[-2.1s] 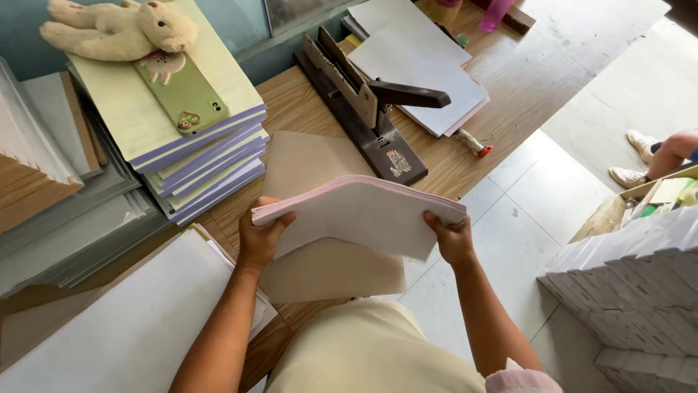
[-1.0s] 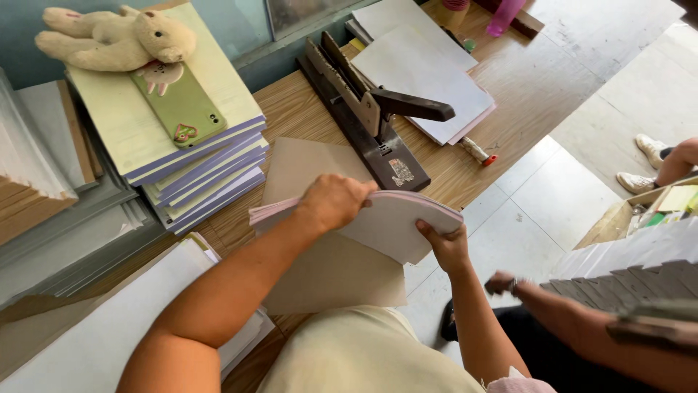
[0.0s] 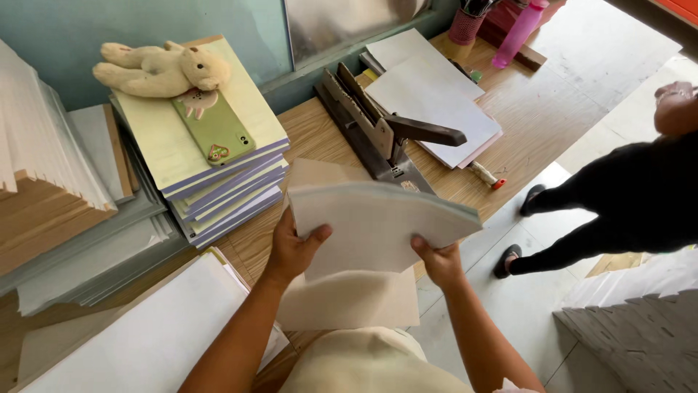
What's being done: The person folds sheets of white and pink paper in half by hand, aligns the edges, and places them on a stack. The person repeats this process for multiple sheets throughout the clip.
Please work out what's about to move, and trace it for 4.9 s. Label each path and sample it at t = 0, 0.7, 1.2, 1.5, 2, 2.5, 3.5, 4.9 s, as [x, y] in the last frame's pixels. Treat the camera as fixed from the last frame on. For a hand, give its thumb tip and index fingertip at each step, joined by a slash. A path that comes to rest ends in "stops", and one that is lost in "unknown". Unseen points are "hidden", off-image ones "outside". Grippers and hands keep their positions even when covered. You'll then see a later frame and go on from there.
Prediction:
stack of white and pink paper sheets: [373, 226] [367, 238] [377, 225] [409, 261] [359, 227] [345, 250] [331, 269] [348, 264]
left hand: [332, 230]/[321, 214] [330, 242]/[324, 239] [333, 247]/[327, 228] [347, 274]/[360, 255] [314, 245]/[307, 227] [314, 236]/[300, 230] [319, 256]/[307, 231] [331, 268]/[321, 238]
right hand: [412, 234]/[411, 222] [405, 245]/[402, 237] [413, 248]/[405, 256] [424, 241]/[415, 248] [410, 236]/[406, 243] [370, 222]/[372, 225] [352, 270]/[343, 240] [355, 256]/[363, 212]

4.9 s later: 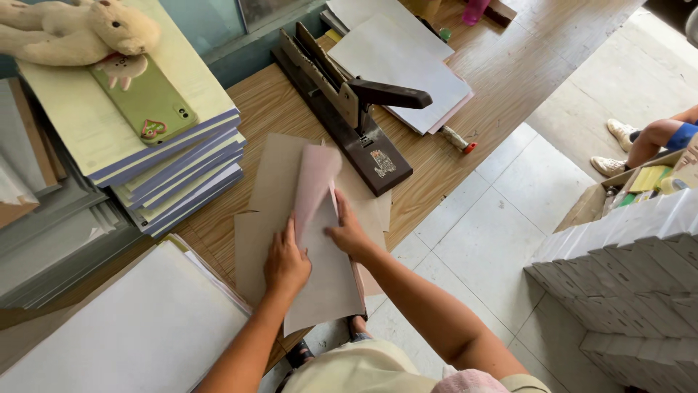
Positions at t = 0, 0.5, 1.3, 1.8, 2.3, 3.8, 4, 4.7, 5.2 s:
stack of white and pink paper sheets: [321, 242] [316, 228] [314, 227] [316, 237] [320, 186] [321, 214] [311, 200] [352, 179] [327, 231]
left hand: [303, 248]/[290, 217] [289, 240]/[275, 217] [282, 242]/[265, 228] [288, 237]/[276, 222] [282, 218]/[268, 197] [283, 213]/[288, 215] [283, 198]/[290, 203] [296, 249]/[293, 221] [301, 265]/[277, 258]
right hand: [328, 233]/[333, 187] [341, 235]/[335, 190] [340, 216]/[347, 211] [340, 231]/[342, 214] [354, 212]/[358, 194] [357, 179]/[358, 171] [329, 229]/[384, 175] [390, 222]/[386, 232] [351, 232]/[356, 231]

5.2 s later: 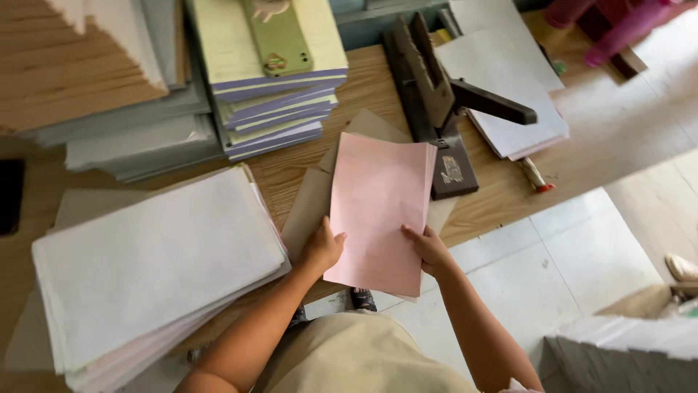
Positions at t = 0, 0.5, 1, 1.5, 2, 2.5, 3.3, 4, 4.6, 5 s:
stack of white and pink paper sheets: [378, 213] [380, 215] [377, 227] [376, 227] [376, 208] [365, 226] [376, 230] [373, 219] [368, 206] [363, 205]
left hand: [344, 233]/[324, 219] [347, 212]/[331, 199] [354, 213]/[350, 204] [348, 200]/[348, 192] [344, 183]/[330, 176] [357, 186]/[337, 176] [350, 238]/[345, 210] [350, 210]/[350, 176] [348, 209]/[346, 174] [344, 208]/[341, 173]
right hand: [401, 221]/[404, 223] [398, 215]/[402, 201] [393, 225]/[400, 189] [397, 219]/[402, 186] [401, 212]/[410, 186] [363, 230]/[378, 188] [383, 221]/[390, 208] [391, 218]/[391, 182] [370, 217]/[389, 179] [360, 238]/[366, 190]

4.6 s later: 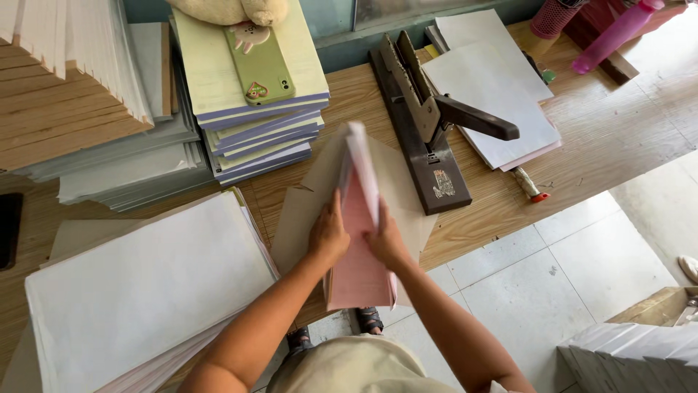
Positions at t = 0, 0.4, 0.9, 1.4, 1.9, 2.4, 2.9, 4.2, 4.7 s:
stack of white and pink paper sheets: [359, 224] [353, 223] [352, 223] [373, 211] [396, 200] [396, 207] [396, 198] [382, 198] [386, 210]
left hand: [339, 228]/[335, 193] [335, 227]/[330, 192] [340, 223]/[328, 198] [341, 214]/[333, 192] [342, 193]/[326, 168] [359, 196]/[342, 190] [354, 187]/[344, 176] [339, 201]/[334, 160] [321, 210]/[328, 176]
right hand: [361, 234]/[378, 196] [352, 256]/[356, 208] [361, 251]/[362, 210] [389, 212]/[392, 197] [431, 201]/[424, 197] [454, 203]/[449, 191] [441, 196]/[428, 196] [409, 217]/[420, 184] [432, 218]/[423, 211]

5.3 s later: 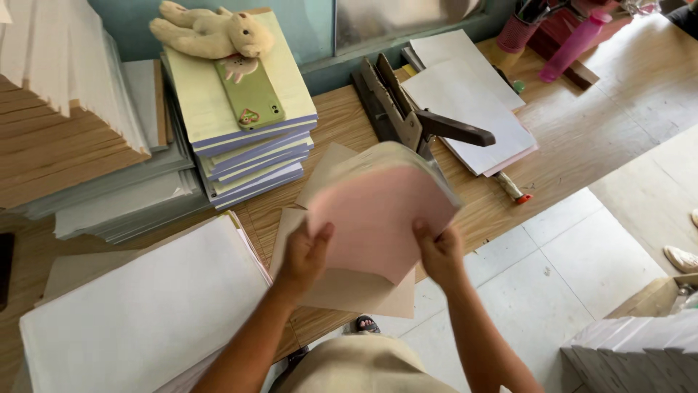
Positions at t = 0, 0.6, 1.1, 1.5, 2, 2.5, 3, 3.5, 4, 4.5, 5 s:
stack of white and pink paper sheets: [376, 216] [370, 217] [370, 205] [374, 195] [371, 207] [378, 213] [376, 216] [378, 224] [378, 206] [382, 250] [386, 253]
left hand: [336, 227]/[336, 210] [340, 228]/[337, 206] [326, 217]/[328, 197] [339, 215]/[324, 175] [328, 210]/[333, 198] [348, 221]/[343, 205] [347, 224]/[341, 206] [344, 232]/[340, 208] [346, 206]/[345, 201] [385, 286]/[405, 283] [341, 263]/[370, 256]
right hand: [420, 222]/[411, 228] [398, 231]/[397, 224] [413, 206]/[405, 206] [399, 215]/[398, 197] [414, 203]/[403, 209] [421, 204]/[416, 200] [412, 212]/[410, 201] [419, 215]/[419, 208] [419, 193]/[439, 170] [449, 291]/[412, 284] [426, 298]/[426, 297]

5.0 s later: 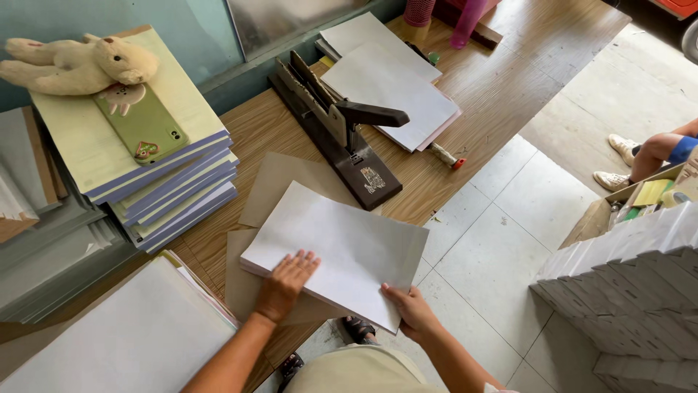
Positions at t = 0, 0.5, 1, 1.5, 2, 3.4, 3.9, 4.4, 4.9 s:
stack of white and pink paper sheets: [336, 253] [349, 253] [350, 254] [331, 231] [335, 243] [332, 242] [343, 218] [319, 220] [320, 227]
left hand: [295, 274]/[320, 260] [242, 238]/[250, 234] [280, 257]/[280, 249] [271, 257]/[257, 254] [268, 254]/[252, 252] [264, 255]/[246, 238] [275, 253]/[277, 243] [247, 257]/[243, 244] [238, 260]/[237, 259]
right hand: [383, 286]/[384, 285] [404, 287]/[398, 286] [408, 270]/[401, 267] [392, 234]/[391, 224] [398, 234]/[397, 218] [396, 241]/[396, 222] [404, 222]/[399, 227] [398, 218]/[389, 218] [401, 210]/[393, 213]

